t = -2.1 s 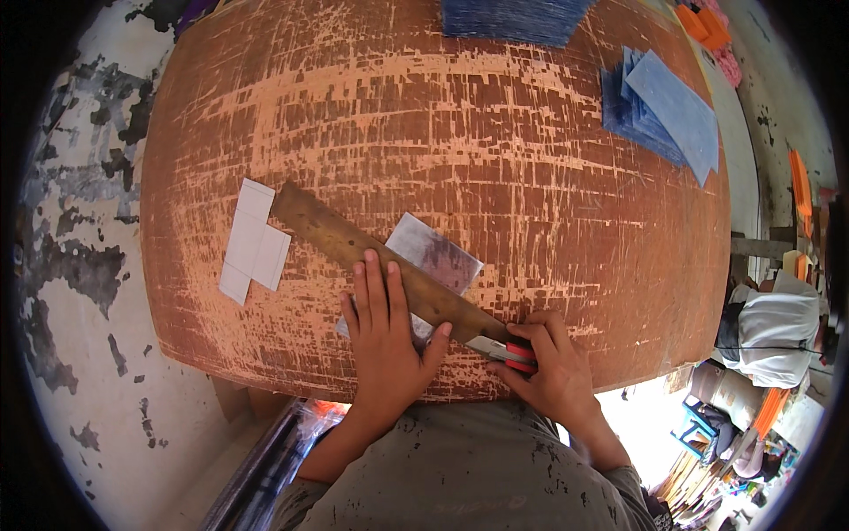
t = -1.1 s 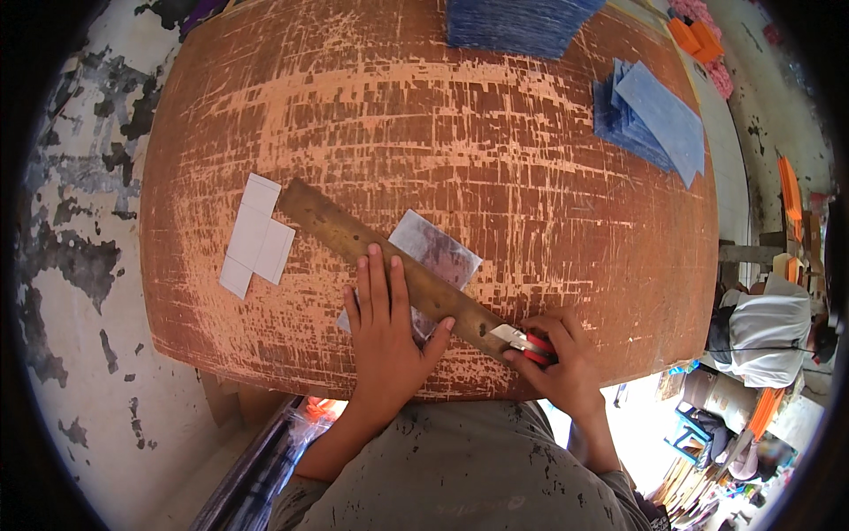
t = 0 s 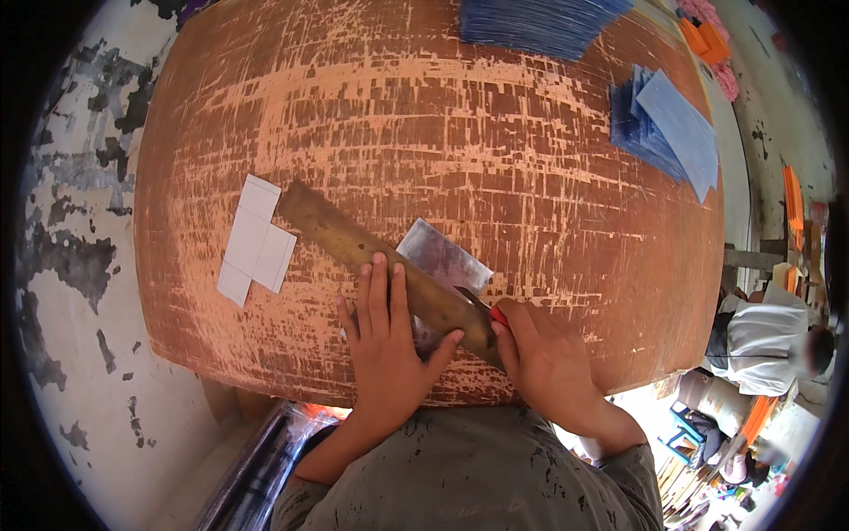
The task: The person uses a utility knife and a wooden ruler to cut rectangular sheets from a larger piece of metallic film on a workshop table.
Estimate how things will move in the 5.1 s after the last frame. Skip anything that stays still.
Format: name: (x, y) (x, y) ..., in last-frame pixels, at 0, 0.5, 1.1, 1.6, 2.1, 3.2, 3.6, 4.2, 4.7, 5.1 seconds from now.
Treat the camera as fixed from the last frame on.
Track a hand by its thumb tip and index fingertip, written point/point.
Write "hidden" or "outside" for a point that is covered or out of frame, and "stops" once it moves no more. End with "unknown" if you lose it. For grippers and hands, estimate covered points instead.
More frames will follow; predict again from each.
brown wooden ruler: (405, 280) (403, 278) (401, 275) (399, 277) hidden hidden hidden (402, 273) (424, 286) (423, 275)
red utility knife: (496, 315) (481, 312) (478, 314) (481, 318) (498, 329) (479, 311) (480, 310) (506, 329) (544, 361) (540, 346)
right hand: (499, 331)/(500, 303) (492, 336)/(487, 300) (503, 347)/(485, 300) (508, 355)/(491, 305) (527, 363)/(511, 321) (504, 343)/(487, 296) (502, 341)/(487, 299) (527, 359)/(515, 324) (519, 378)/(545, 341) (513, 367)/(546, 329)

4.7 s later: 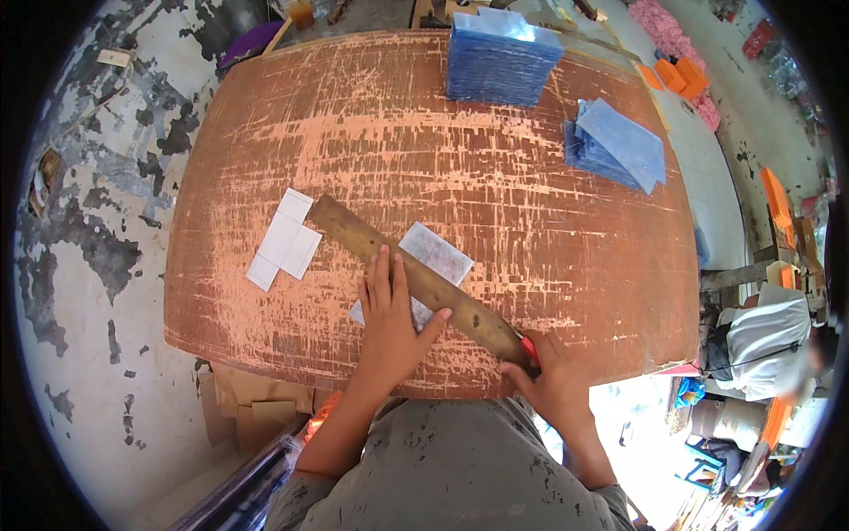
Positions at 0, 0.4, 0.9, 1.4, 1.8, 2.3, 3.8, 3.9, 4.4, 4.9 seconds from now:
brown wooden ruler: (419, 280) (418, 273) (418, 269) (423, 270) (416, 275) (410, 284) (415, 264) stops
red utility knife: (528, 348) (524, 337) (526, 330) (530, 323) (516, 327) (508, 342) (532, 319) (532, 320) (532, 325) (530, 327)
left hand: (443, 313)/(394, 256) (399, 327)/(359, 278) (406, 343)/(367, 301) (407, 337)/(372, 294) (395, 338)/(365, 297) (388, 356)/(359, 314) (401, 333)/(376, 297) (400, 334)/(375, 298) (400, 337)/(375, 301) (398, 341)/(374, 305)
right hand: (506, 365)/(527, 330) (501, 359)/(528, 321) (502, 350)/(530, 321) (503, 345)/(530, 318) (496, 349)/(519, 318) (497, 369)/(506, 333) (510, 348)/(530, 303) (508, 349)/(530, 306) (508, 354)/(531, 317) (505, 357)/(529, 321)

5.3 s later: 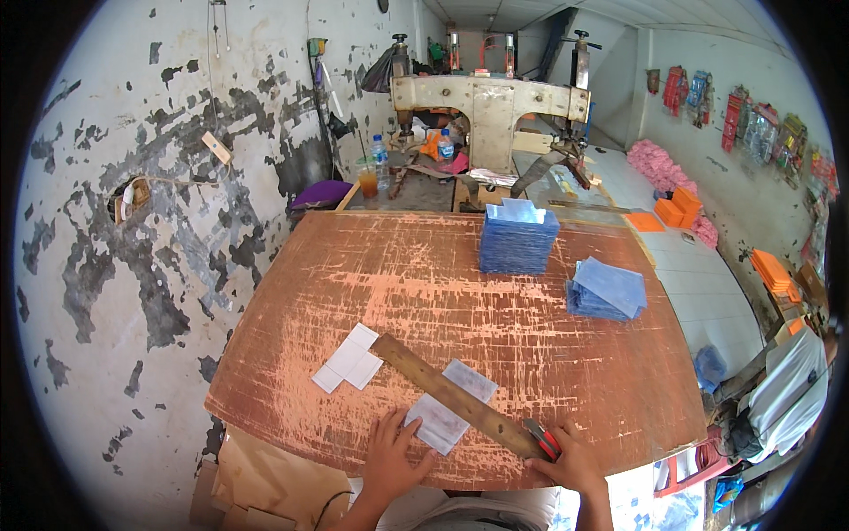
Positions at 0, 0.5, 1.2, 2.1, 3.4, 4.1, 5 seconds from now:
brown wooden ruler: (451, 396) (451, 398) (452, 400) (462, 402) (453, 443) (446, 449) (447, 450)
red utility knife: (547, 442) (549, 446) (544, 445) (556, 446) (574, 494) stops
left hand: (435, 453)/(417, 422) (434, 455)/(417, 425) (433, 458)/(418, 426) (394, 450)/(380, 433) (460, 457)/(428, 412) stops
right hand: (525, 466)/(548, 441) (526, 470)/(545, 441) (525, 471)/(546, 438) (540, 472)/(554, 436) (555, 511)/(560, 478) (551, 515)/(557, 480) (550, 518)/(558, 481)

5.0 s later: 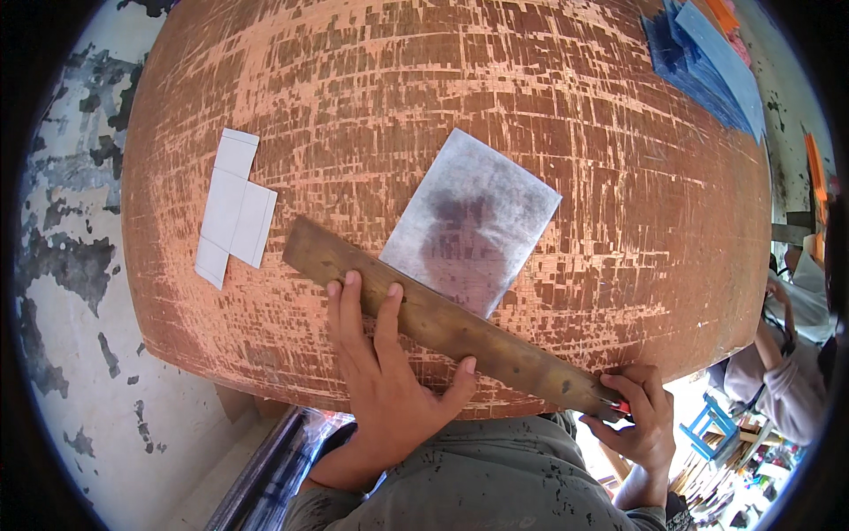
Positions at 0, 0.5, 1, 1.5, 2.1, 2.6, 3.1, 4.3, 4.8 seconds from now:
red utility knife: (622, 406) (618, 409) (618, 407) (636, 388) (522, 344) (501, 340) (493, 340) (526, 357) (501, 325)
left hand: (462, 356)/(390, 285) (459, 355)/(389, 285) (475, 359)/(391, 282) (474, 356)/(393, 280) (473, 358)/(394, 280) (476, 370)/(390, 284) (482, 373)/(390, 284) (474, 362)/(387, 276) unknown
right hand: (586, 421)/(608, 380) (584, 424)/(606, 383) (584, 426)/(605, 384) (606, 402)/(621, 368) (539, 372)/(531, 322) (525, 371)/(512, 308) (508, 371)/(514, 319) (552, 381)/(556, 365) (521, 358)/(521, 326)

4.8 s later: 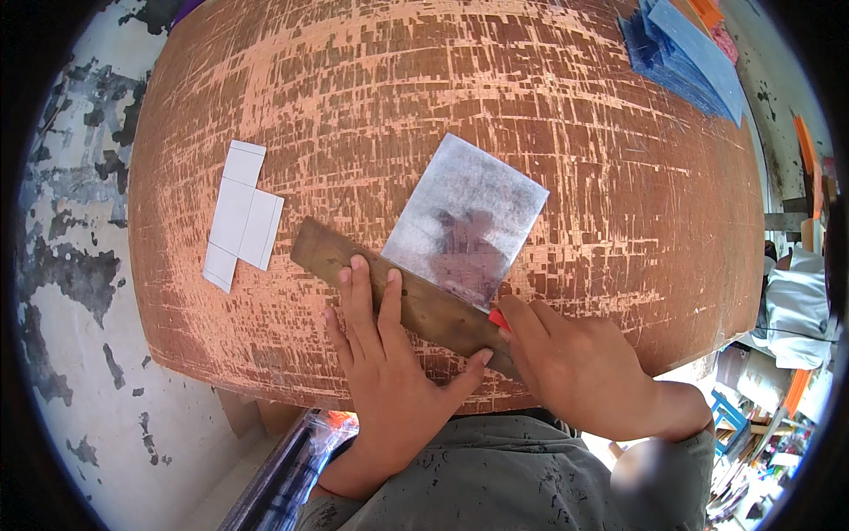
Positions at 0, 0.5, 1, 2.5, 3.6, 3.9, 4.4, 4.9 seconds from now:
brown wooden ruler: (437, 318) (439, 316) (439, 312) (621, 220) (551, 229) (532, 245) (473, 289) (451, 322)
red utility knife: (497, 319) (494, 320) (533, 337) (688, 373) (657, 366) (650, 372) (626, 383) (603, 417)
silvery metallic film sheet: (462, 232) (462, 232) (462, 232) (453, 237) (430, 262) (414, 267) (418, 284) (417, 268)
right hand: (518, 350)/(517, 318) (514, 353)/(514, 319) (556, 368)/(561, 347) (645, 365)/(668, 368) (611, 362)/(637, 365) (606, 369)/(634, 373) (590, 384)/(610, 372) (561, 407)/(601, 393)

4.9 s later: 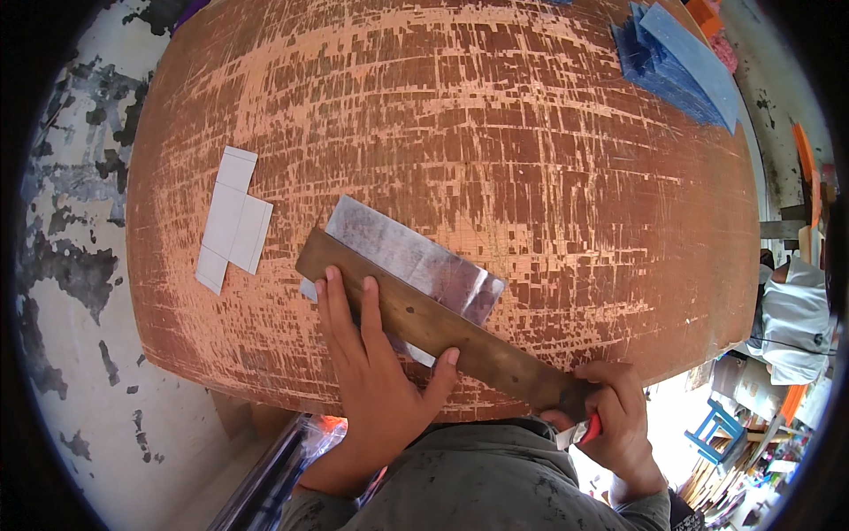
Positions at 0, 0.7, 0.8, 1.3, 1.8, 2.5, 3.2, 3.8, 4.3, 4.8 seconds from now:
brown wooden ruler: (435, 329) (425, 327) (421, 324) (417, 315) (416, 317) (415, 317) (411, 318) (410, 316) (417, 315) (424, 319)
red utility knife: (589, 427) (594, 425) (590, 422) (580, 412) (578, 416) (576, 417) (570, 418) (567, 413) (573, 408) (573, 407)
left hand: (444, 347)/(367, 276) (431, 345)/(348, 278) (427, 341)/(342, 274) (419, 328)/(329, 261) (413, 337)/(343, 277) (404, 335)/(343, 275) (428, 342)/(335, 269) (432, 342)/(335, 268) (438, 344)/(339, 270) unknown
right hand: (546, 417)/(587, 404) (546, 420)/(589, 405) (544, 419)/(587, 405) (539, 409)/(578, 400) (542, 411)/(579, 400) (537, 411)/(577, 402) (535, 414)/(569, 399) (532, 413)/(571, 395) stops

